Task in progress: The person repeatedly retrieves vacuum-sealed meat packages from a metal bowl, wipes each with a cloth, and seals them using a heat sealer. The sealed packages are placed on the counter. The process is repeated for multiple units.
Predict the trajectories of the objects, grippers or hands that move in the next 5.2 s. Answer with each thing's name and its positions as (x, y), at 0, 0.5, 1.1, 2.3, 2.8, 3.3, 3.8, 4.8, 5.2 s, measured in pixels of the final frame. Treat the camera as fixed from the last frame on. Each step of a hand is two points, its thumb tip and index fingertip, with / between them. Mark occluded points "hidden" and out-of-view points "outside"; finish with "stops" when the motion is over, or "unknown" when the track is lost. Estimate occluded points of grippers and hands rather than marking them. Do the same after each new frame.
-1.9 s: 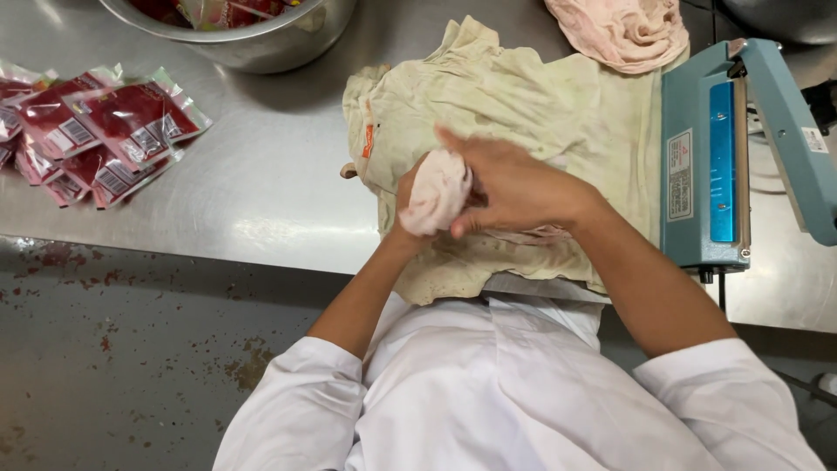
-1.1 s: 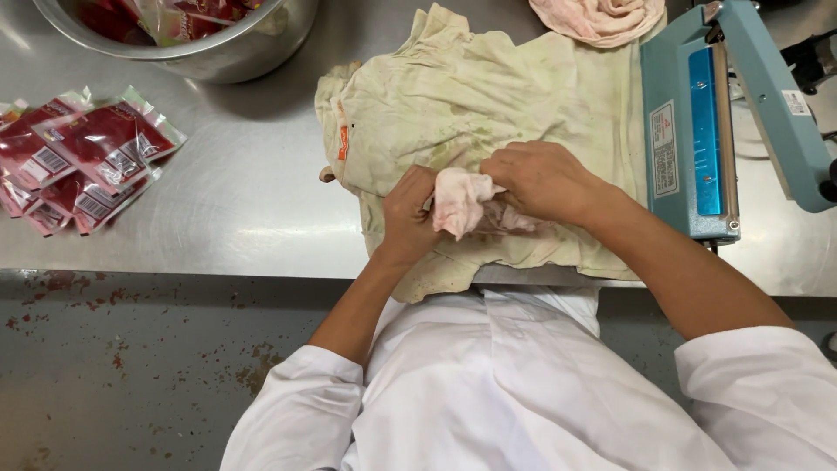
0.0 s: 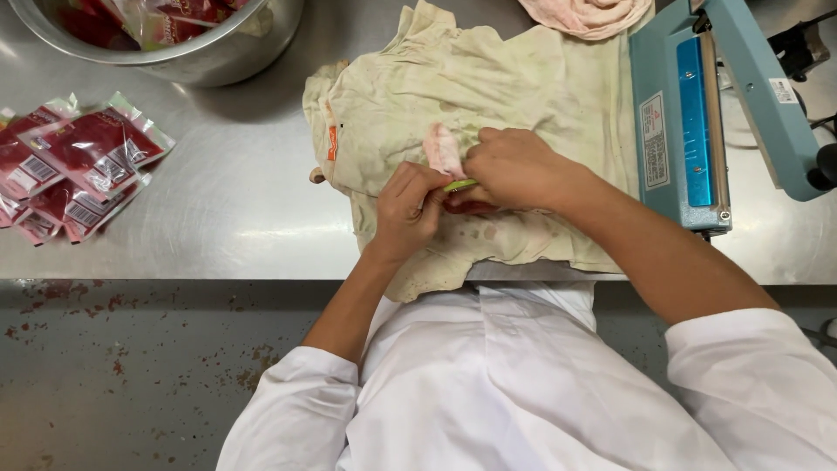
small pink wiping cloth: (446, 154) (600, 137) (444, 235) (594, 143) stops
red meat packet: (468, 200) (480, 187) (444, 214) (481, 184) (487, 198) (531, 161) (674, 195) (675, 129) (657, 128)
left hand: (445, 180)/(450, 181) (438, 177)/(438, 176) (442, 182)/(443, 183) (445, 177)/(442, 170) (445, 193)/(449, 195) (469, 184)/(491, 176) (633, 211)/(623, 181) (649, 116)/(611, 101) (647, 116)/(612, 98)
right hand: (463, 206)/(489, 185) (571, 160)/(606, 111) (440, 233)/(428, 168) (530, 152)/(527, 154) (520, 189)/(521, 157) (571, 165)/(581, 177) (740, 190)/(740, 210) outside (782, 184)/(784, 162)

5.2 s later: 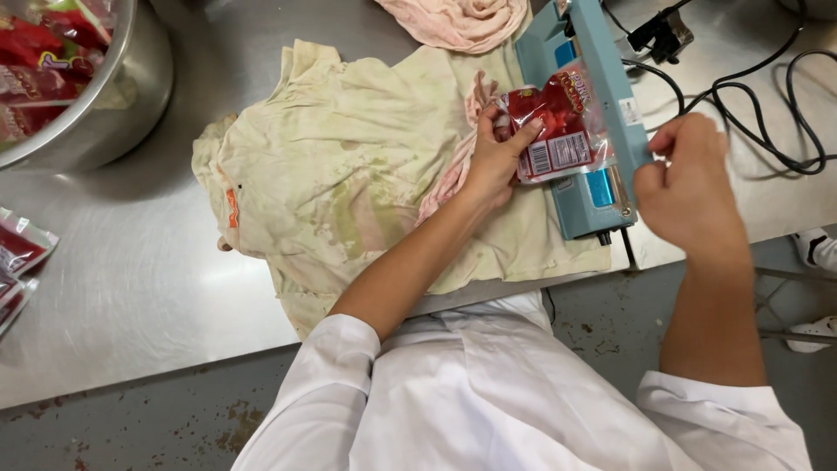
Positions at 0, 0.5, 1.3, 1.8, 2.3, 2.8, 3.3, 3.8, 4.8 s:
small pink wiping cloth: (460, 150) (460, 150) (460, 150) (460, 150) (460, 150) (460, 150) (426, 163) (358, 195) (336, 181)
red meat packet: (552, 127) (553, 119) (552, 124) (549, 126) (549, 124) (436, 186) (387, 211) (375, 213) (341, 221)
blue heat sealer with lever arm: (595, 115) (591, 115) (591, 110) (589, 118) (589, 114) (591, 121) (583, 128) stops
left hand: (537, 119)/(507, 103) (541, 109)/(531, 91) (534, 120)/(522, 106) (530, 117)/(521, 104) (540, 114)/(528, 101) (420, 180)/(415, 141) (328, 234)/(324, 236) (324, 241)/(323, 243) (388, 212)/(392, 162)
right hand: (661, 171)/(660, 151) (646, 182)/(647, 167) (665, 160)/(647, 157) (642, 186)/(632, 187) (643, 183)/(630, 185) (661, 134)/(658, 117) (474, 141)/(468, 134) (338, 229)/(332, 209) (372, 139)/(374, 114)

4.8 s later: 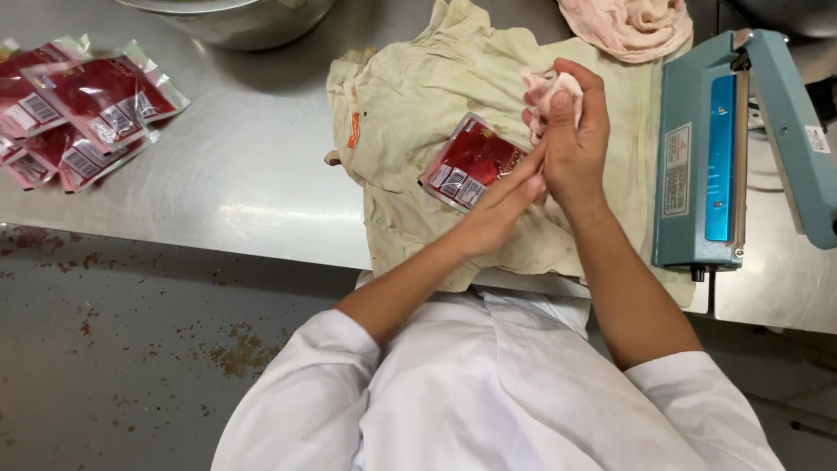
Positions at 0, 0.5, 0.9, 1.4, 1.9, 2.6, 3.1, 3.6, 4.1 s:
small pink wiping cloth: (552, 102) (461, 120) (457, 190) (545, 150) (571, 216) (555, 206) (530, 198) (557, 178) (512, 204)
red meat packet: (473, 165) (467, 181) (480, 167) (474, 175) (479, 175) (473, 164) stops
left hand: (531, 167)/(543, 124) (423, 184)/(420, 186) (415, 178)/(414, 184) (416, 176)/(414, 182) (435, 180)/(433, 166) (482, 220)/(476, 218) (485, 230)/(478, 221) (472, 238)/(470, 243) (479, 236)/(477, 240)
right hand: (551, 89)/(555, 67) (485, 150)/(458, 144) (458, 230)/(445, 207) (529, 189)/(526, 166) (547, 244)/(552, 223) (538, 223)/(545, 197) (515, 229)/(508, 207) (533, 206)/(528, 184) (502, 248)/(492, 220)

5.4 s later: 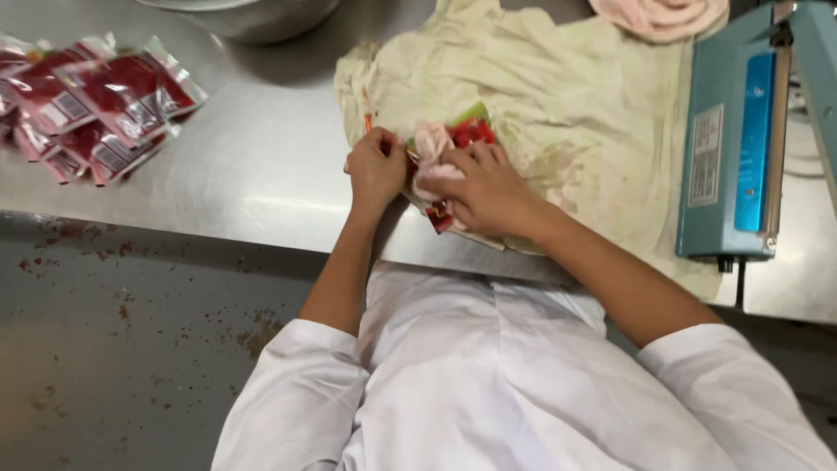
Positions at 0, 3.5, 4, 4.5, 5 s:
small pink wiping cloth: (435, 164) (567, 198) (564, 219) stops
red meat packet: (458, 154) (20, 50) stops
red meat packet: hidden hidden (470, 151) (477, 132) (473, 127)
right hand: (451, 208)/(427, 192) (543, 193)/(567, 161) (486, 121)/(493, 110) (514, 121)/(520, 129) (510, 115)/(516, 121)

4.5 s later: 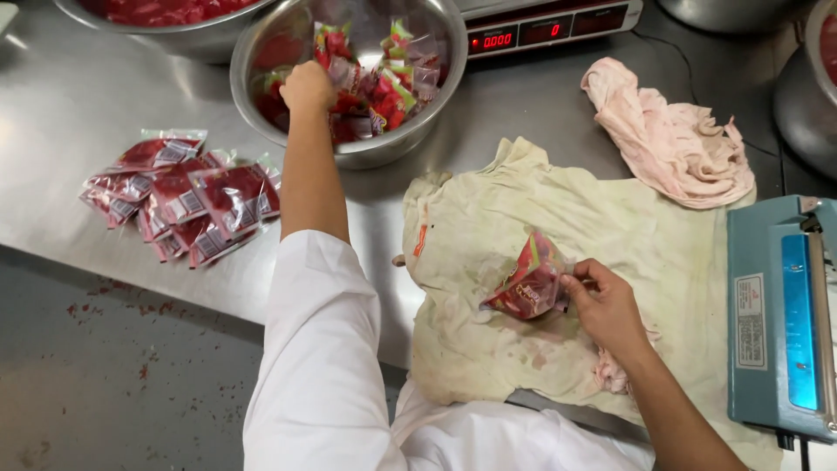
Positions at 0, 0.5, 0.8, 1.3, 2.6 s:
small pink wiping cloth: (615, 366) (615, 366) (615, 366) (615, 366) (528, 315)
left hand: (322, 89)/(315, 77) (315, 82)/(313, 83) (354, 101)/(345, 79) (520, 289)/(514, 283) (503, 290)/(503, 290)
right hand: (565, 277)/(570, 286) (561, 271)/(566, 277) (563, 277)/(567, 283) (568, 293)/(577, 295) (554, 310)/(573, 291)

